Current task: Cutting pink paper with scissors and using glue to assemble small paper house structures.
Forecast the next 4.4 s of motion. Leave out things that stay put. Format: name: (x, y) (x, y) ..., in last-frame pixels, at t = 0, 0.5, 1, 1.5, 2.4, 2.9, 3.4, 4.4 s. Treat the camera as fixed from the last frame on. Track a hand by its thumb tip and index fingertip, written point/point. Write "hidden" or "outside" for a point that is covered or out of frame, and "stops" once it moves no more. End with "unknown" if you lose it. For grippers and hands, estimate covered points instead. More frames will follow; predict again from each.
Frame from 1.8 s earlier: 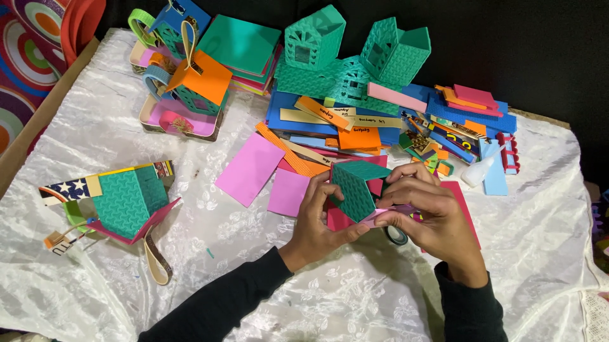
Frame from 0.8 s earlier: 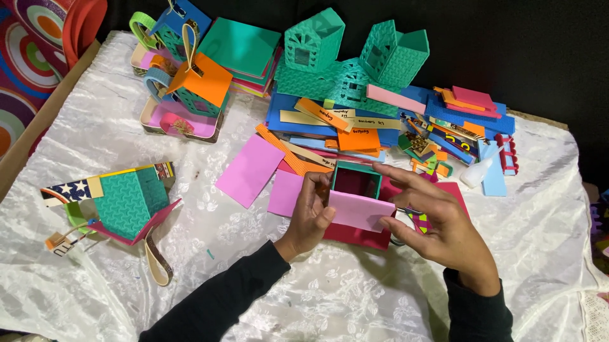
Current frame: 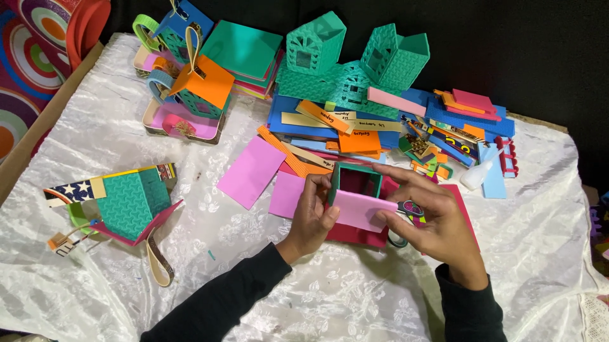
green foam house on red base: (358, 188) (357, 191) (358, 191) (357, 192) (358, 190) (361, 206) (352, 236) (359, 211)
small pink foam roof piece: (364, 211) (368, 224) (368, 224) (366, 225) (368, 220) (342, 189) (336, 208) (332, 206)
left hand: (336, 208)/(330, 189) (341, 228)/(325, 196) (345, 227)/(328, 196) (342, 228)/(326, 196) (343, 223)/(327, 196) (320, 174)/(340, 177) (325, 180)/(342, 205) (324, 243)/(345, 177)
right hand: (380, 213)/(381, 209) (384, 229)/(383, 223) (383, 225)/(387, 219) (381, 230)/(373, 213) (379, 219)/(381, 204) (422, 197)/(387, 173) (367, 246)/(359, 176) (359, 235)/(361, 182)

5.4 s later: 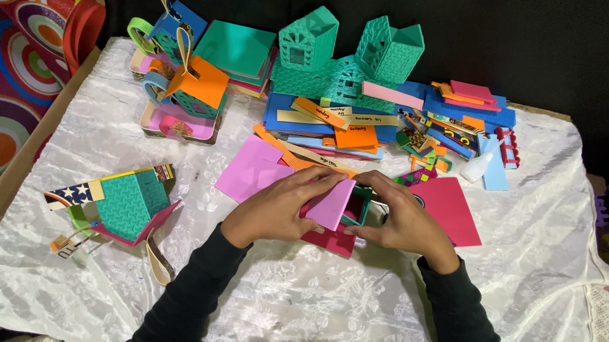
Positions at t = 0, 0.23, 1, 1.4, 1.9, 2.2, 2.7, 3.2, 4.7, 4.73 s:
green foam house on red base: (353, 209) (354, 210) (347, 205) (348, 203) (347, 197) (352, 199) (344, 202) (357, 187) stops
small pink foam roof piece: (330, 203) (330, 206) (334, 184) (313, 164) (342, 168) (340, 174) (372, 177) (415, 193) (391, 198) (392, 198)
left hand: (322, 233)/(344, 177) (322, 236)/(344, 178) (317, 209)/(334, 179) (292, 178)/(312, 176) (327, 188)/(342, 152) (326, 192)/(341, 161) (329, 205)/(340, 144) (338, 206)/(327, 164) (348, 215)/(333, 179) (348, 215)/(333, 179)
right hand: (352, 233)/(351, 184) (349, 235)/(346, 184) (357, 229)/(350, 180) (363, 224)/(357, 177) (353, 220)/(354, 171) (348, 239)/(356, 173) (401, 167)/(399, 157) (418, 184)/(423, 169) (401, 190)/(402, 180) (401, 190)/(402, 179)

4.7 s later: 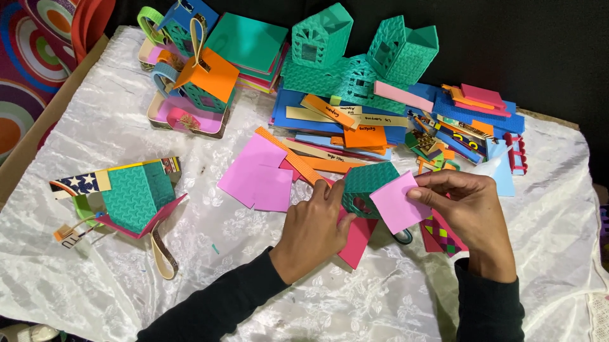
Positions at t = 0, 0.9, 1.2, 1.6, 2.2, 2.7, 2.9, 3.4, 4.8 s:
green foam house on red base: (364, 193) (360, 197) (358, 196) (366, 201) (366, 208) (356, 213) (357, 208) (355, 207) (352, 205)
small pink foam roof piece: (400, 201) (394, 202) (392, 200) (412, 209) (431, 211) (414, 226) (395, 218) (383, 220) (379, 218)
left hand: (354, 217)/(341, 179) (358, 221)/(356, 172) (372, 219)/(356, 175) (367, 224)/(340, 189) (362, 246)/(355, 187) (359, 249)/(361, 197) (360, 252)/(364, 180) (359, 231)/(350, 218) (362, 230)/(353, 218)
right hand: (410, 193)/(411, 183) (402, 192)/(405, 184) (398, 191)/(399, 183) (430, 201)/(427, 193) (435, 217)/(423, 182) (414, 219)/(410, 195) (397, 207)/(392, 190) (391, 211)/(388, 201) (387, 211)/(387, 203)

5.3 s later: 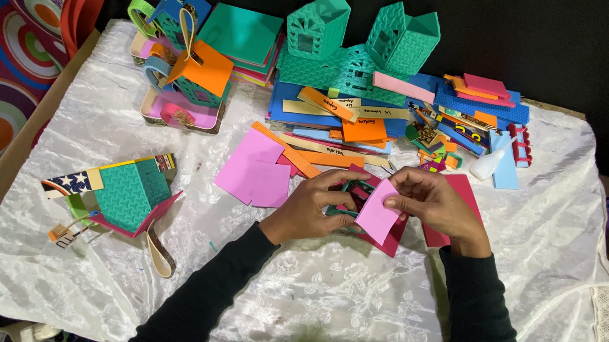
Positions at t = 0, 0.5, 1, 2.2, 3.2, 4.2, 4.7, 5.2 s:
left hand: (362, 226)/(352, 214) (362, 247)/(354, 216) (360, 227)/(349, 219) (359, 229)/(354, 213) (360, 230)/(370, 195) (360, 232)/(369, 197) (360, 231)/(368, 192) (369, 272)/(364, 173)
right hand: (385, 205)/(386, 196) (382, 205)/(383, 195) (382, 208)/(388, 191) (389, 214)/(397, 187) (373, 204)/(375, 190) stops

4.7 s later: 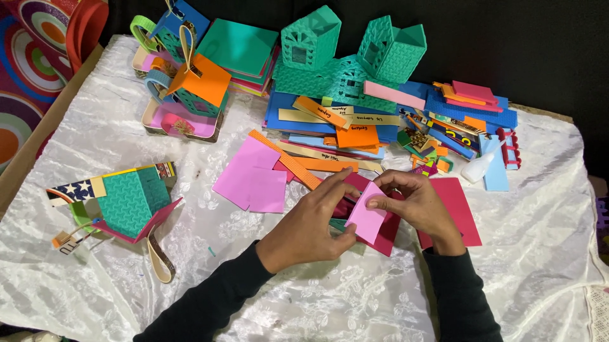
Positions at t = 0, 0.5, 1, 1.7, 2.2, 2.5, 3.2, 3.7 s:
small pink foam roof piece: (367, 213) (370, 212) (385, 210) (307, 208) (315, 242) (306, 228) (310, 222) (310, 223)
white glue bottle: (478, 168) (478, 168) (478, 168) (479, 167) (464, 168) (433, 180) (411, 179) (410, 178)
left hand: (354, 233)/(361, 195) (363, 272)/(356, 177) (370, 261)/(349, 180) (301, 188)/(309, 193) (346, 225)/(342, 221) (329, 214)/(333, 211) (332, 208)/(332, 206) (332, 207)/(333, 205)
right hand: (366, 206)/(368, 190) (365, 209)/(367, 190) (392, 196)/(393, 192) (460, 163)/(485, 171) (469, 172)/(462, 159) (439, 182)/(428, 168) (415, 167)/(399, 170) (412, 172)/(400, 173)

